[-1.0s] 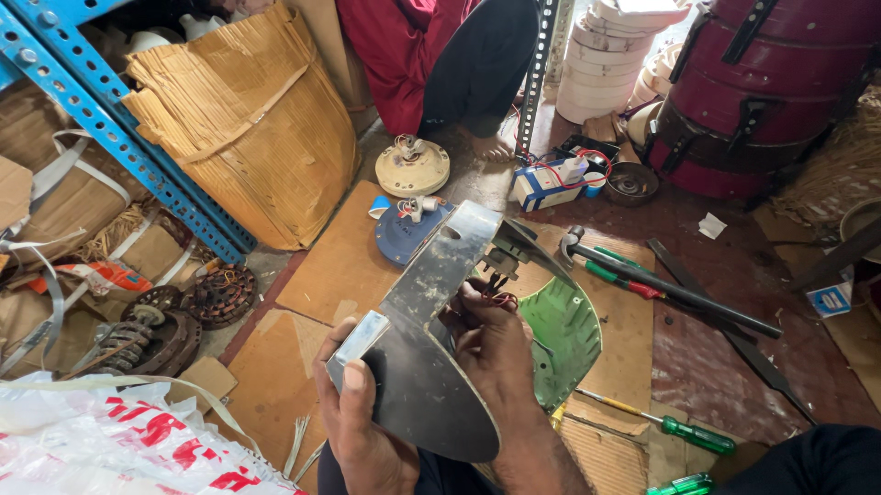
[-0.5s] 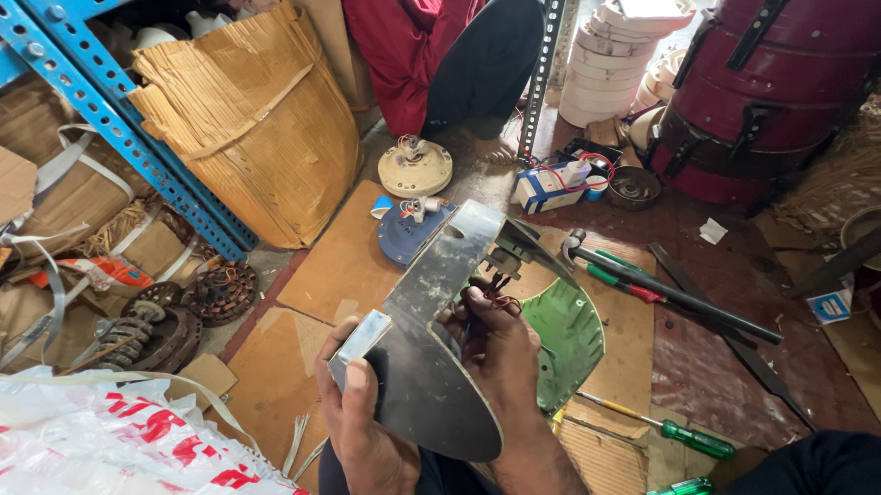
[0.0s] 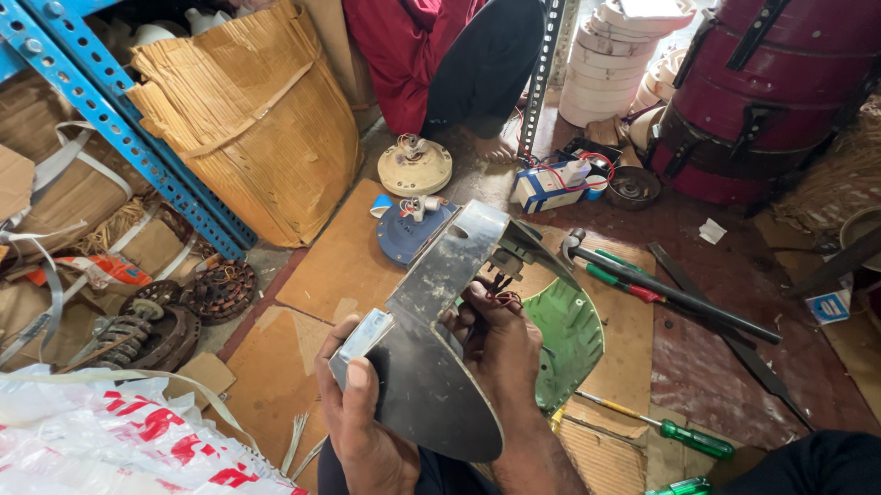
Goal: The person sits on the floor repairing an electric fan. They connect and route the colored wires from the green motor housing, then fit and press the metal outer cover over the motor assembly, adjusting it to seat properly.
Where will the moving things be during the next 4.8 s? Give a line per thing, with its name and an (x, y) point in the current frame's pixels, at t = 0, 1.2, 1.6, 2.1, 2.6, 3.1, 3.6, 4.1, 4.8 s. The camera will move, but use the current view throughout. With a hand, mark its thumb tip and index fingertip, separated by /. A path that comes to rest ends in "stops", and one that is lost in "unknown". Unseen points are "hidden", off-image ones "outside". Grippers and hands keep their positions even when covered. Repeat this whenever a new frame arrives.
dark grey metal outer cover: (420, 344) (425, 346) (426, 345) (417, 345) (399, 342) (409, 338) stops
right hand: (476, 290)/(478, 289) (483, 289)/(481, 280) (481, 290)/(478, 281) (478, 299)/(471, 281) (565, 334)/(550, 321) (518, 339)/(529, 320) (519, 368)/(527, 343) (551, 366)/(567, 330) (496, 377)/(493, 371)

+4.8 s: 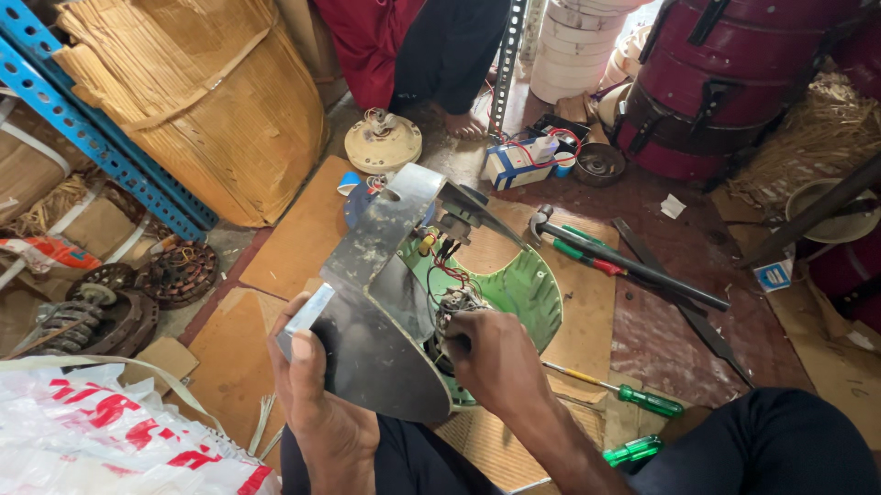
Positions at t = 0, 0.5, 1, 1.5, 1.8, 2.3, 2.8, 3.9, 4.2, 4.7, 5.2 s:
dark grey metal outer cover: (362, 309) (392, 314) (403, 310) (378, 307) (381, 309) stops
colored motor wires: (450, 275) (462, 274) (462, 274) (459, 272) (462, 273) (459, 269) (459, 269) (460, 259) stops
left hand: (296, 343)/(302, 299) (332, 351)/(311, 300) (351, 353)/(321, 297) (319, 345)/(309, 302) (316, 344)/(306, 303) (320, 341)/(310, 302) (319, 338)/(309, 300) (331, 334)/(317, 300) stops
right hand: (455, 345)/(452, 340) (563, 378)/(559, 361) (541, 311)/(539, 288) (514, 295)/(513, 289) (519, 297)/(521, 286) (481, 296)/(481, 296) (481, 306)/(486, 305) (433, 256)/(437, 279) (430, 252)/(436, 282) (434, 250)/(433, 273) (439, 246)/(434, 273)

